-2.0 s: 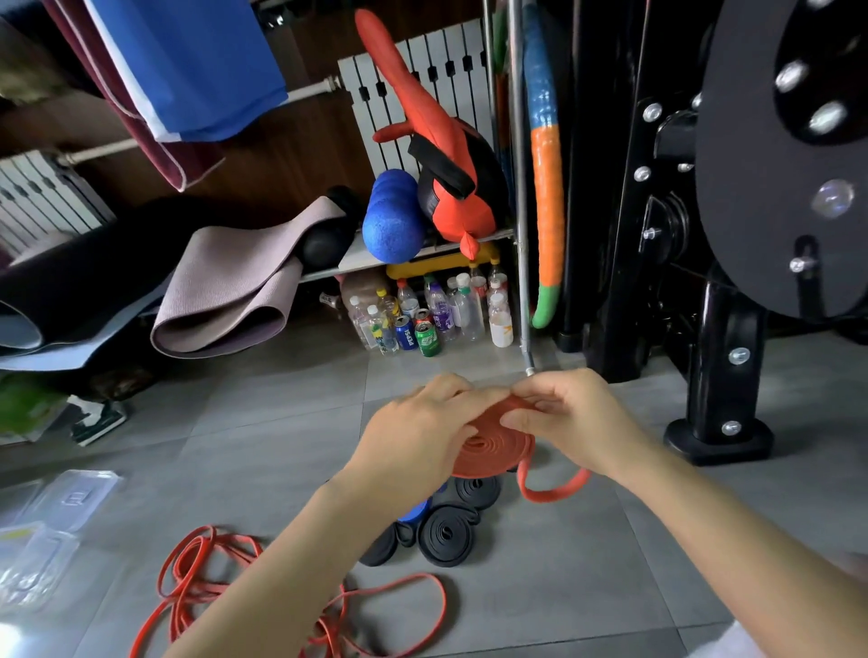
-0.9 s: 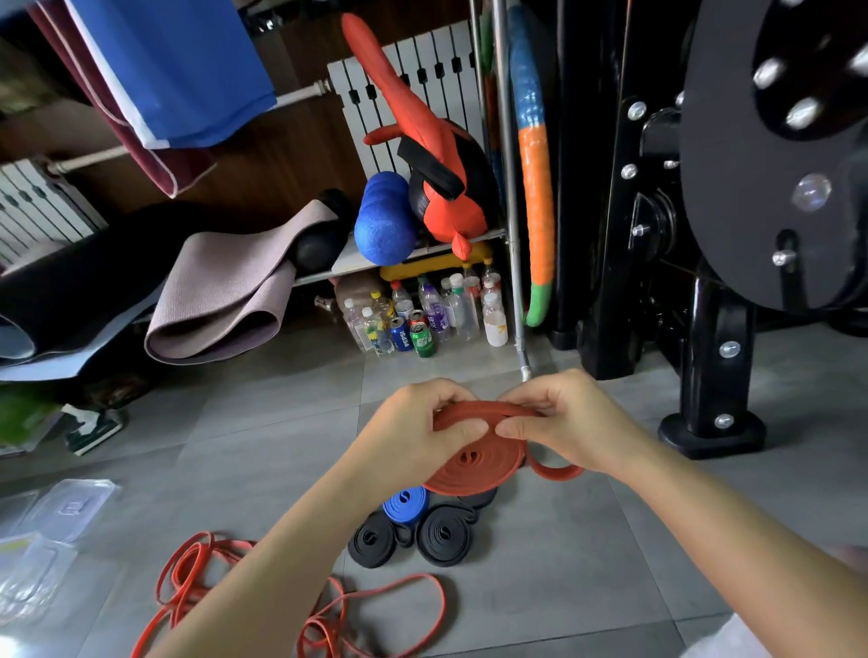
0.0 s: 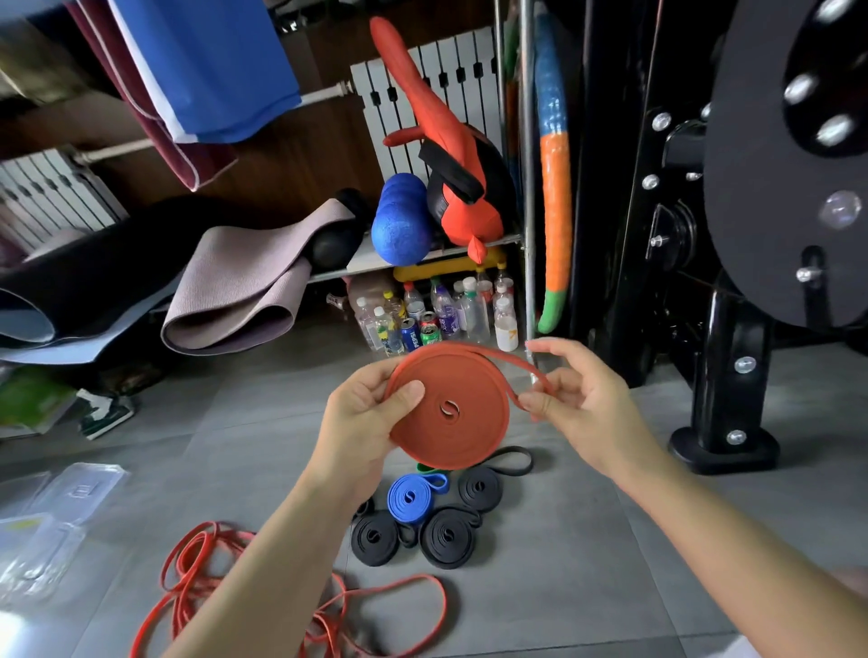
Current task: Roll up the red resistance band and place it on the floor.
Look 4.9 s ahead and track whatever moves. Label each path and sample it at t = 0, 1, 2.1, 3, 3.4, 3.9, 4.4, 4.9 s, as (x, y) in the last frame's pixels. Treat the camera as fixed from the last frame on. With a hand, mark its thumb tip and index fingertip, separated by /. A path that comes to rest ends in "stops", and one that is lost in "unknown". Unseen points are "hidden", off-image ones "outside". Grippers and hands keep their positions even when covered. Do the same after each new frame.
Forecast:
red resistance band: (449, 408) (489, 393) (540, 531) (570, 492) (577, 501) (562, 518) (554, 521) (544, 525)
left hand: (423, 391)/(426, 362) (440, 355)/(454, 359) (511, 512)/(515, 506) (521, 496)/(514, 467) (529, 507)/(516, 485) (524, 522)/(515, 496) (504, 505)/(505, 514) (514, 527)/(510, 502)
right hand: (515, 396)/(519, 354) (518, 363)/(518, 363) (545, 496)/(548, 497) (570, 460)/(571, 456) (574, 465)/(577, 462) (559, 481)/(559, 477) (553, 482)/(555, 479) (549, 488)/(555, 484)

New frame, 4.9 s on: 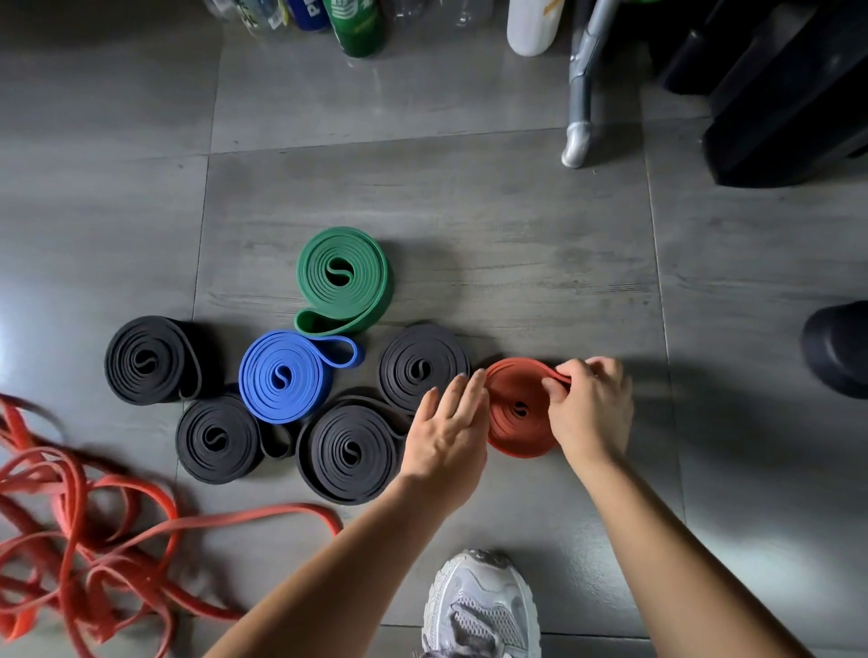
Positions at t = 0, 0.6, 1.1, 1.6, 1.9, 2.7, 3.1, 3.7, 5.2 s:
red resistance band: (102, 549) (102, 549) (102, 549) (102, 549) (102, 549) (102, 549) (98, 551) outside hidden
left hand: (473, 453)/(474, 403) (499, 451)/(489, 379) (489, 473)/(492, 408) (464, 473)/(486, 410) (469, 463)/(487, 404) (273, 559)/(262, 504) (199, 534)/(211, 481) outside unknown
right hand: (551, 380)/(563, 371) (558, 388)/(571, 364) (557, 378)/(565, 349) (548, 373)/(544, 340) (562, 379)/(568, 364) (482, 425)/(493, 368) (344, 498)/(332, 449) outside unknown

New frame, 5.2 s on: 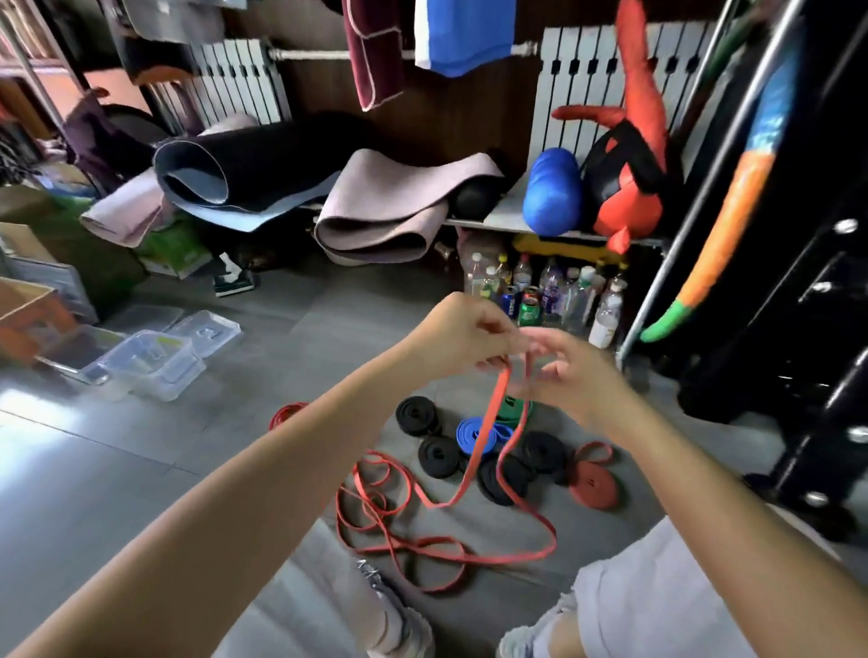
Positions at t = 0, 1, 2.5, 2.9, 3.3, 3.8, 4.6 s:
red resistance band: (503, 380) (544, 399) (515, 381) (512, 350) (531, 324) (528, 313) (535, 309)
left hand: (523, 340)/(516, 343) (521, 397)/(537, 386) (508, 387)/(518, 378) (510, 354)/(516, 347) (520, 329)/(528, 317) (525, 323)/(527, 301) (529, 313)/(542, 310)
right hand: (499, 394)/(507, 350) (540, 407)/(550, 392) (517, 393)/(512, 381) (505, 365)/(506, 351) (536, 342)/(537, 327) (533, 325)/(527, 309) (538, 327)/(534, 313)

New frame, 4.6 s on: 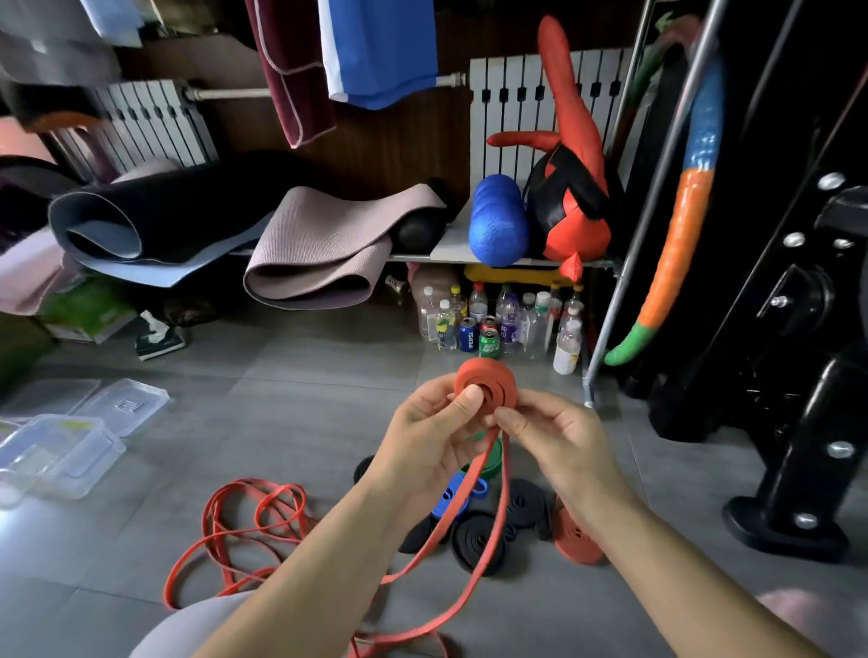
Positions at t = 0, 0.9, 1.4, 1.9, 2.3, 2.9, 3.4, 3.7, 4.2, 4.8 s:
red resistance band: (486, 387) (486, 396) (492, 399) (503, 445) (501, 406) (497, 409) (518, 368) (538, 286) (564, 247) (561, 334)
left hand: (479, 393)/(495, 384) (485, 397)/(493, 402) (486, 405)/(503, 401) (498, 445)/(505, 433) (483, 405)/(488, 388) (483, 410)/(502, 371) (485, 397)/(477, 339) (525, 292)/(537, 209) (559, 241)/(585, 193) (535, 299)/(541, 304)
right hand: (493, 409)/(484, 392) (493, 415)/(488, 416) (503, 414)/(509, 397) (506, 446)/(502, 435) (509, 426)/(512, 404) (503, 428)/(510, 400) (528, 386)/(529, 365) (553, 302)/(542, 269) (574, 237)/(555, 224) (584, 330)/(585, 305)

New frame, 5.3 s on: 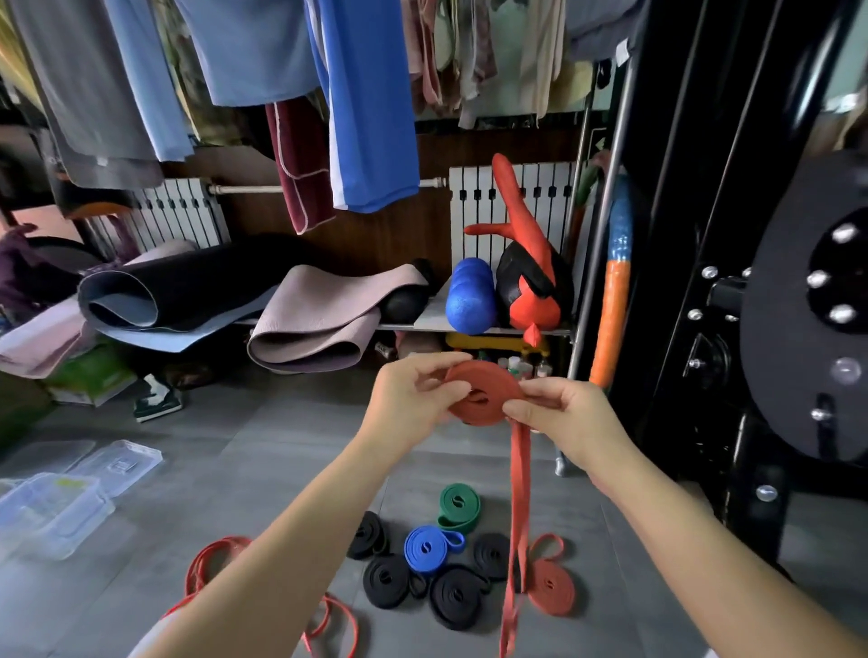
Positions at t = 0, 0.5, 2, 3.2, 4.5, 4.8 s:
red resistance band: (483, 392) (483, 457) (487, 455) (486, 481) (482, 469) (485, 460)
left hand: (465, 387)/(472, 356) (482, 453)/(493, 420) (479, 456)/(486, 412) (482, 478)/(492, 456) (477, 462)/(485, 430) (471, 456)/(488, 424)
right hand: (501, 406)/(504, 389) (491, 461)/(483, 449) (499, 458)/(497, 442) (490, 475)/(489, 455) (493, 474)/(492, 458) (494, 464)/(495, 444)

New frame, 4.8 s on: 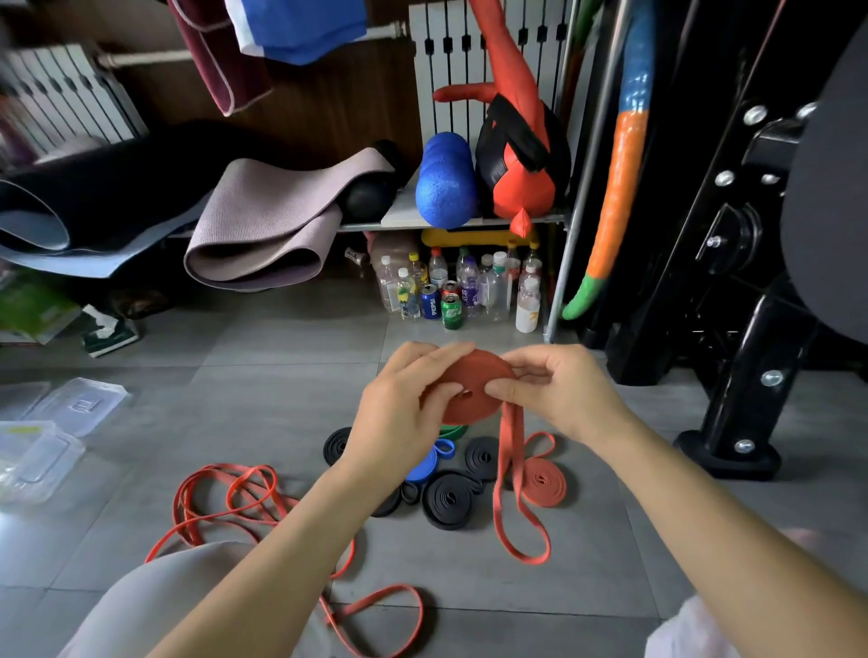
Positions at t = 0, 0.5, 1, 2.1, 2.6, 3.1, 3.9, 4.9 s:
red resistance band: (469, 387) (472, 382) (470, 385) (477, 417) (472, 384) (482, 408) (346, 365) (452, 482)
left hand: (450, 383)/(471, 341) (470, 388)/(468, 338) (458, 375)/(481, 333) (468, 413)/(479, 377) (447, 378)/(458, 338) (464, 405)/(495, 366) (324, 372)/(346, 319) (428, 476)/(469, 431)
right hand: (482, 389)/(481, 364) (490, 387)/(485, 361) (492, 392)/(488, 367) (479, 408)/(481, 394) (504, 395)/(502, 360) (487, 409)/(488, 383) (556, 445)/(542, 429) (464, 489)/(458, 454)

